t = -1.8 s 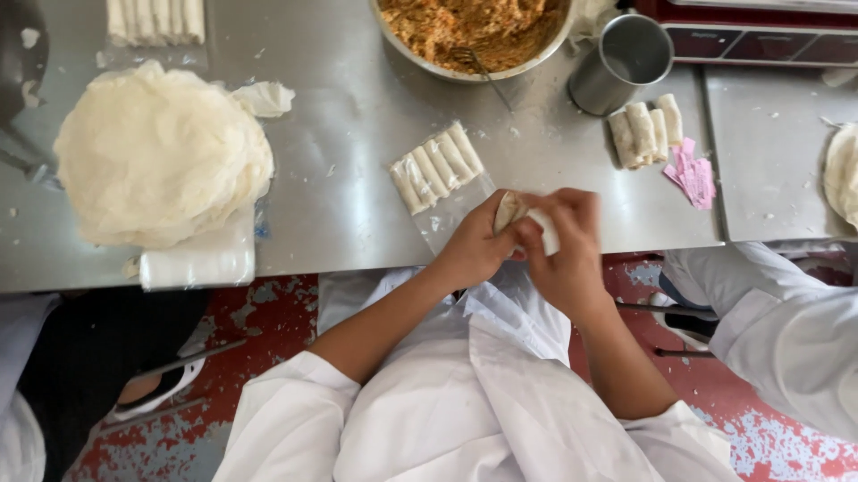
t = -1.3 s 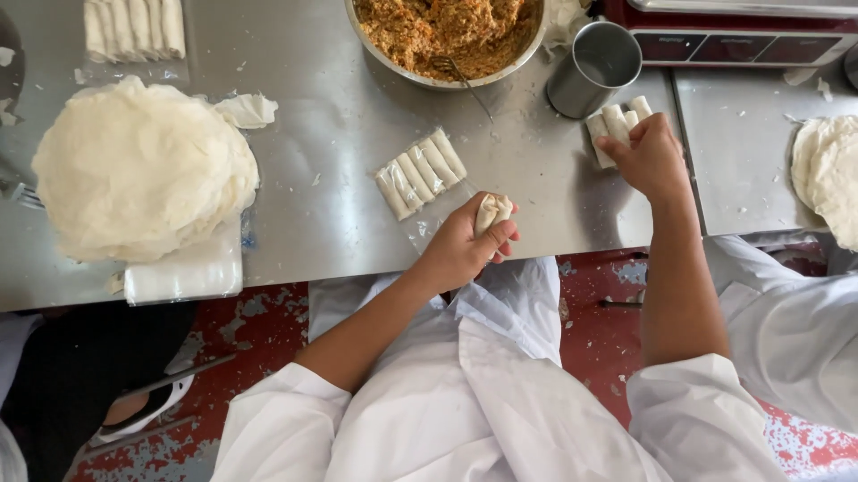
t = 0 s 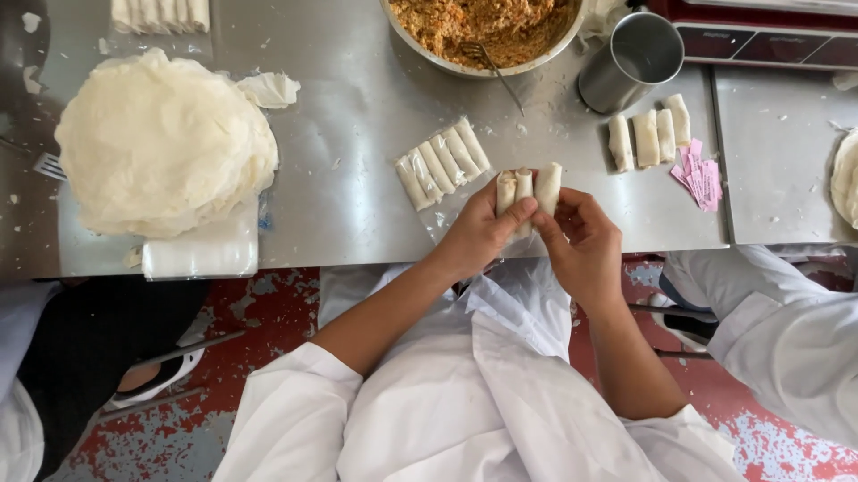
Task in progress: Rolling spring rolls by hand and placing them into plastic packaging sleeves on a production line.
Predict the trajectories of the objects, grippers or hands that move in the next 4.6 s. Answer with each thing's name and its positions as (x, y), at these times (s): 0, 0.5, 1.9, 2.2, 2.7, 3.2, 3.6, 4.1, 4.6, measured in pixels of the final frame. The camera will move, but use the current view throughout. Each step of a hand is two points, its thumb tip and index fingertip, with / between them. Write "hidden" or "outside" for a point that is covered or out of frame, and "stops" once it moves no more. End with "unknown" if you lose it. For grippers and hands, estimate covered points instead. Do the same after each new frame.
clear plastic sleeve of spring rolls: (446, 174) (446, 174) (446, 174) (446, 174) (446, 174) (446, 174) (446, 174) (463, 193) (464, 195)
spring roll: (505, 194) (515, 198) (498, 197) (478, 191) (479, 199) (495, 217) (512, 253) (563, 312) (473, 253)
spring roll: (524, 198) (529, 200) (511, 199) (496, 191) (498, 199) (512, 206) (527, 239) (563, 291) (488, 246)
spring roll: (547, 193) (545, 206) (529, 207) (514, 196) (518, 204) (530, 204) (541, 229) (568, 275) (502, 241)
spring roll: (677, 120) (677, 120) (679, 104) (610, 136) (544, 199) (550, 203) (554, 216) (575, 261) (516, 236)
left hand: (530, 198)/(535, 182) (540, 205)/(551, 179) (528, 201)/(528, 190) (526, 186)/(520, 173) (521, 198)/(515, 184) (540, 216)/(529, 166) (536, 209)/(534, 184) (483, 259)/(480, 263) (490, 267)/(486, 273)
right hand: (536, 218)/(555, 191) (528, 239)/(563, 190) (678, 119)/(695, 117) (613, 148)/(620, 155) (544, 211)/(557, 191) (505, 240)/(571, 191) (514, 257)/(574, 196) (593, 289)/(580, 253) (511, 270)/(524, 235)

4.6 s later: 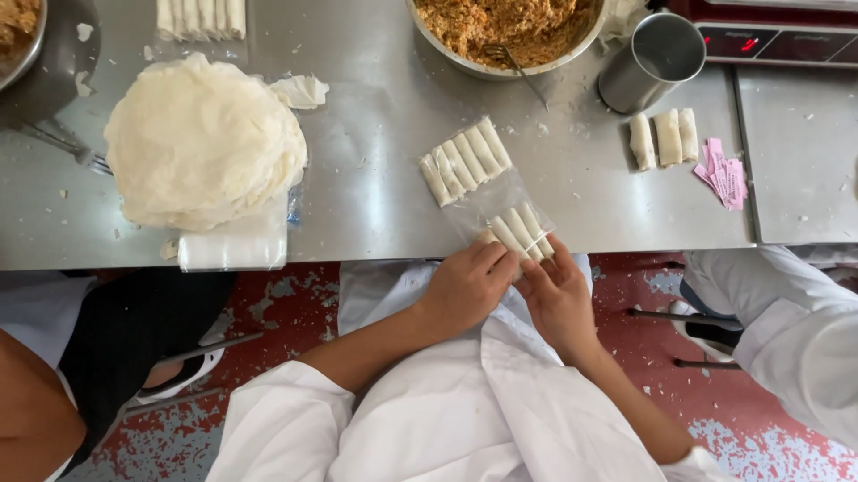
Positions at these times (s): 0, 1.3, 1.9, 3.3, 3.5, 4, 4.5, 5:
spring roll: (493, 242) (464, 221) stops
spring roll: (508, 237) (476, 212) stops
spring roll: (521, 233) (487, 203) stops
spring roll: (535, 229) (497, 196) stops
left hand: (509, 259)/(506, 266) (438, 229)/(459, 201) (435, 226)/(459, 199) (430, 225)/(453, 203) (430, 224)/(454, 202) (451, 223)/(474, 194) (500, 249)/(506, 199) (502, 251)/(503, 200)
right hand: (529, 264)/(542, 229) (492, 257)/(503, 241) (492, 256)/(484, 267) (493, 249)/(515, 221) (485, 236)/(511, 212) (484, 245)/(492, 195) (626, 206)/(616, 206) (637, 150)/(647, 158)

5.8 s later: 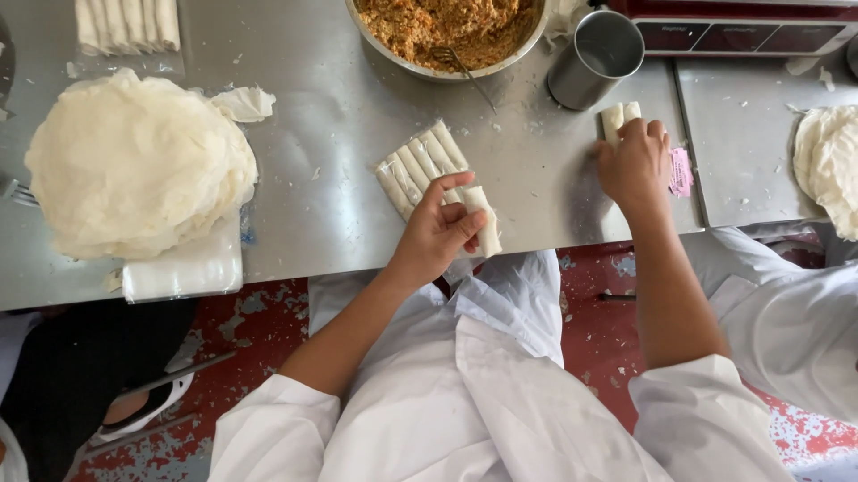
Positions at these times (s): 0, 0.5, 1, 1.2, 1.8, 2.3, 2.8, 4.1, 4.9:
clear plastic sleeve of spring rolls: (429, 178) (429, 178) (429, 178) (429, 178) (436, 188) (435, 189) (439, 187) (540, 282) outside
spring roll: (483, 221) (481, 221) (485, 213) (487, 216) (508, 281) (489, 239) (472, 201) hidden hidden
spring roll: (631, 114) (626, 113) (503, 199) (503, 204) (517, 269) (500, 232) (485, 197) hidden hidden
left hand: (481, 218)/(474, 184) (477, 215)/(476, 195) (486, 215)/(481, 170) (490, 215)/(484, 166) (483, 240)/(478, 250) (515, 235)/(508, 246) (514, 232)/(513, 243) (424, 304)/(408, 242) (354, 222)/(369, 207)
right hand: (602, 144)/(622, 138) (634, 131)/(642, 129) (516, 212)/(520, 199) (503, 221)/(509, 185) (508, 291)/(518, 262) (481, 264)/(499, 259) (514, 238)/(528, 218) (599, 213)/(585, 213) (750, 8)/outside

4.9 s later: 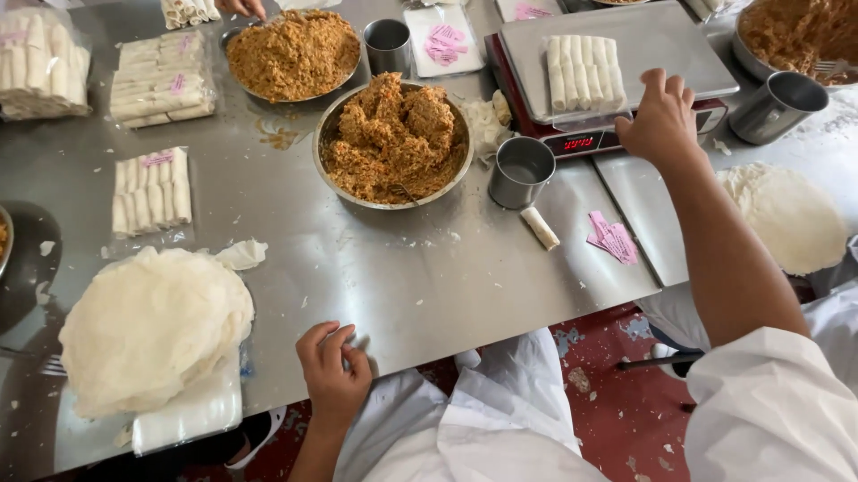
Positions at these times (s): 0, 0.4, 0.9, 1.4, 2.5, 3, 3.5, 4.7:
clear plastic sleeve of spring rolls: (585, 74) (585, 74) (590, 81) (443, 301) (419, 303) (414, 309) (420, 308) (417, 315)
pink paper label: hidden hidden hidden hidden (635, 235) (572, 280) (498, 333) (436, 317)
left hand: (339, 344)/(350, 329) (340, 345)/(350, 331) (343, 342)/(352, 332) (333, 349)/(344, 335) (337, 345)/(350, 332) (480, 352)/(475, 355) (488, 356)/(478, 329) (456, 355)/(467, 331)
right hand: (622, 123)/(643, 82) (602, 124)/(626, 73) (643, 71)/(635, 71) (493, 282)/(480, 273) (643, 245)/(644, 249) (497, 350)/(495, 345) (498, 348)/(498, 359) (515, 374)/(496, 367)

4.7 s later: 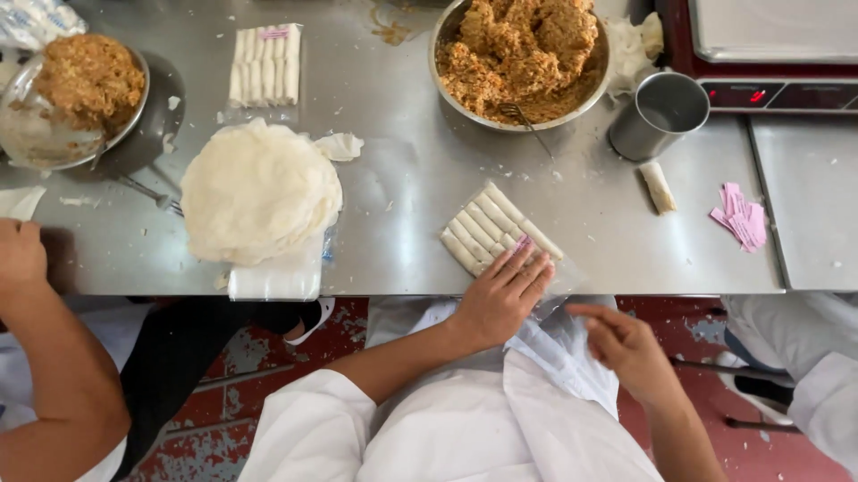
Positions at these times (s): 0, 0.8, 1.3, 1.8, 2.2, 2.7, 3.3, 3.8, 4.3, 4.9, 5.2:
clear plastic sleeve of spring rolls: (501, 238) (294, 55) (276, 70) (252, 119) stops
pink paper label: (523, 245) (336, 51) (327, 70) stops
thin round spring roll wrapper: (260, 191) (260, 191) (260, 191) (260, 191) (260, 191) (260, 191) (249, 190) (257, 189) (420, 256) (482, 255) (482, 253)
left hand: (535, 287)/(552, 267) (295, 74)/(308, 82) (298, 105)/(312, 110) (234, 112)/(225, 104) (218, 112)/(214, 102) (270, 201)/(242, 172) (280, 208)/(270, 215) (246, 179)/(242, 180) (417, 199)/(425, 200) (459, 280)/(476, 271) (469, 293)/(478, 293)
right hand: (587, 324)/(566, 312) (593, 248)/(580, 242) (592, 248)/(578, 243) (591, 246)/(576, 241) (595, 246)/(579, 241) (591, 254)/(575, 249) (593, 257)/(577, 252) (592, 258)/(576, 254) (518, 313)/(485, 261) (629, 144)/(651, 121) (613, 139)/(640, 128)

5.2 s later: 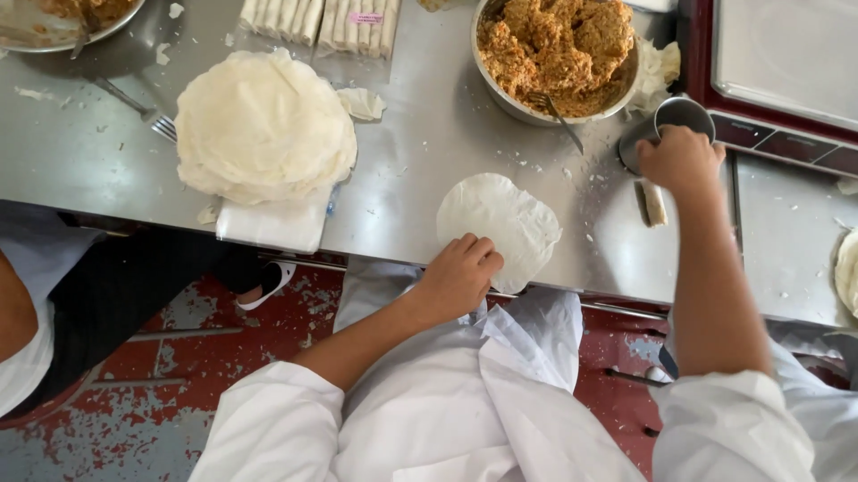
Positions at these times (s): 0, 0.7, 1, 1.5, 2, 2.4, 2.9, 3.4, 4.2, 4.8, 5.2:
thin round spring roll wrapper: (500, 230) (499, 231) (498, 232) (498, 232) (498, 232) (498, 232) (498, 232) (498, 232) (500, 211) (501, 218) (502, 221)
metal fork: (564, 126) (564, 126) (566, 122) (594, 111) (582, 116) (556, 243) (556, 240) (551, 125) stops
left hand: (479, 269)/(488, 270) (501, 274)/(469, 211) (500, 270)/(467, 210) (501, 269)/(469, 210) (503, 284)/(480, 217) (492, 280)/(478, 284) (492, 274)/(475, 283) (492, 273)/(473, 283) (506, 235)/(504, 232) (487, 252)/(487, 251) (463, 223)/(456, 223)
right hand: (635, 148)/(658, 144) (478, 215)/(471, 188) (587, 138)/(591, 131) (608, 115)/(594, 108) (645, 132)/(621, 123) (599, 226)/(589, 233) (602, 237)/(591, 239) (526, 184)/(538, 169) (526, 228)/(515, 223) (510, 264)/(511, 252) (532, 239)/(547, 246)

